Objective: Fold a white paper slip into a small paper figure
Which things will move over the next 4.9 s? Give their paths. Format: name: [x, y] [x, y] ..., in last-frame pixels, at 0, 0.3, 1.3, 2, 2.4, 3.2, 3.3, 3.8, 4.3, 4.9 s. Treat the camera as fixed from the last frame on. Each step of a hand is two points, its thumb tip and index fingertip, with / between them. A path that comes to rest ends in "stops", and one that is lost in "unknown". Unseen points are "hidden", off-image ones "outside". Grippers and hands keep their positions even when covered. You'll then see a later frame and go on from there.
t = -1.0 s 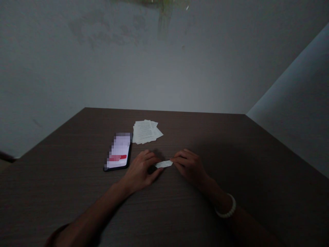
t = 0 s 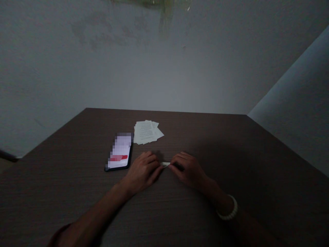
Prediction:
small folded paper boat: [165, 164] [165, 166] [165, 166] [163, 164] [161, 162] [173, 151] [180, 144] [196, 128] stops
left hand: [162, 167]/[160, 172] [162, 167]/[161, 170] [162, 170]/[164, 165] [155, 167]/[160, 160] [155, 163]/[160, 163] [157, 159]/[160, 157] [157, 161]/[161, 158] [155, 163]/[160, 164] stops
right hand: [170, 166]/[172, 167] [169, 166]/[172, 168] [170, 168]/[168, 165] [174, 166]/[171, 164] [173, 167]/[167, 160] [182, 152]/[180, 153] [189, 146]/[186, 146] [201, 130]/[200, 130] [200, 129]/[199, 129] [203, 133]/[202, 131]

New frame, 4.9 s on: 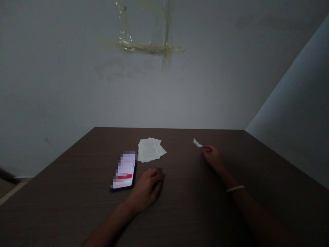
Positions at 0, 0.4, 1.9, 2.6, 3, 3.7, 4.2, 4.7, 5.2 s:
white printed paper slip: hidden hidden [153, 145] [161, 150] [171, 170] [175, 181] [175, 186] stops
left hand: [160, 183]/[164, 185] [160, 183]/[164, 184] [155, 150]/[153, 153] [161, 158]/[160, 162] [173, 186]/[171, 191] [167, 184]/[171, 182] [168, 190]/[170, 175] [169, 190]/[170, 173] [168, 191]/[169, 172]
right hand: [205, 150]/[204, 147] [199, 162]/[197, 159] [195, 170]/[194, 163] [195, 169]/[193, 164] [190, 172]/[186, 168] [187, 177]/[182, 173] [184, 185]/[180, 174] [184, 185]/[180, 171] [184, 186]/[179, 171]

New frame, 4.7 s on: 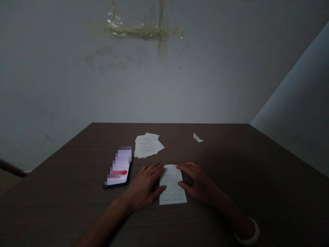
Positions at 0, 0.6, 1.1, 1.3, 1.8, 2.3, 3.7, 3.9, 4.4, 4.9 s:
left hand: [164, 188]/[166, 171] [163, 189]/[165, 169] [163, 189]/[166, 170] [163, 189]/[166, 170] [162, 189]/[166, 167] [162, 189]/[168, 168] [157, 172]/[160, 174] [156, 174]/[160, 175] [160, 186]/[166, 184] [162, 191]/[167, 184]
right hand: [181, 183]/[176, 168] [181, 184]/[175, 168] [181, 184]/[175, 166] [181, 184]/[175, 165] [181, 184]/[175, 165] [181, 184]/[176, 161] [180, 184]/[175, 161] [180, 183]/[177, 160] [180, 181]/[175, 164] [180, 183]/[174, 174]

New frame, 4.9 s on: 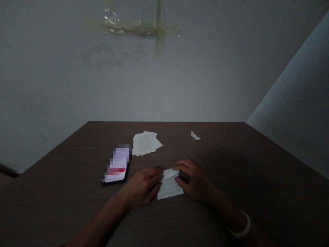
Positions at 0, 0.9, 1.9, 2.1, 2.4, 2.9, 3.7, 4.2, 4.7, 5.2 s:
white printed paper slip: [170, 184] [173, 184] [169, 174] [169, 173] [169, 175] [171, 178] [172, 181] [174, 183] stops
left hand: [160, 186]/[164, 180] [163, 180]/[163, 169] [159, 170]/[158, 172] [159, 170]/[158, 171] [158, 169]/[159, 168] [163, 188]/[167, 169] [165, 191]/[171, 180] [165, 190]/[171, 184] [164, 190]/[170, 176] [164, 190]/[171, 180]
right hand: [177, 179]/[172, 170] [177, 174]/[173, 172] [177, 172]/[176, 170] [178, 170]/[177, 169] [178, 171]/[179, 173] [180, 170]/[177, 168] [180, 173]/[176, 172] [178, 175]/[176, 175] stops

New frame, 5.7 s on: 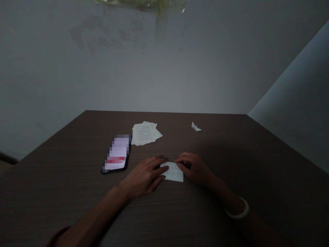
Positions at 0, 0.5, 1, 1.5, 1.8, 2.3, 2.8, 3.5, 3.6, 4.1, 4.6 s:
right hand: [178, 164]/[174, 164] [178, 166]/[174, 165] [178, 167]/[175, 165] [178, 169]/[175, 165] [178, 169]/[175, 165] [177, 169]/[175, 165] [177, 169]/[175, 165] [178, 171]/[175, 166] stops

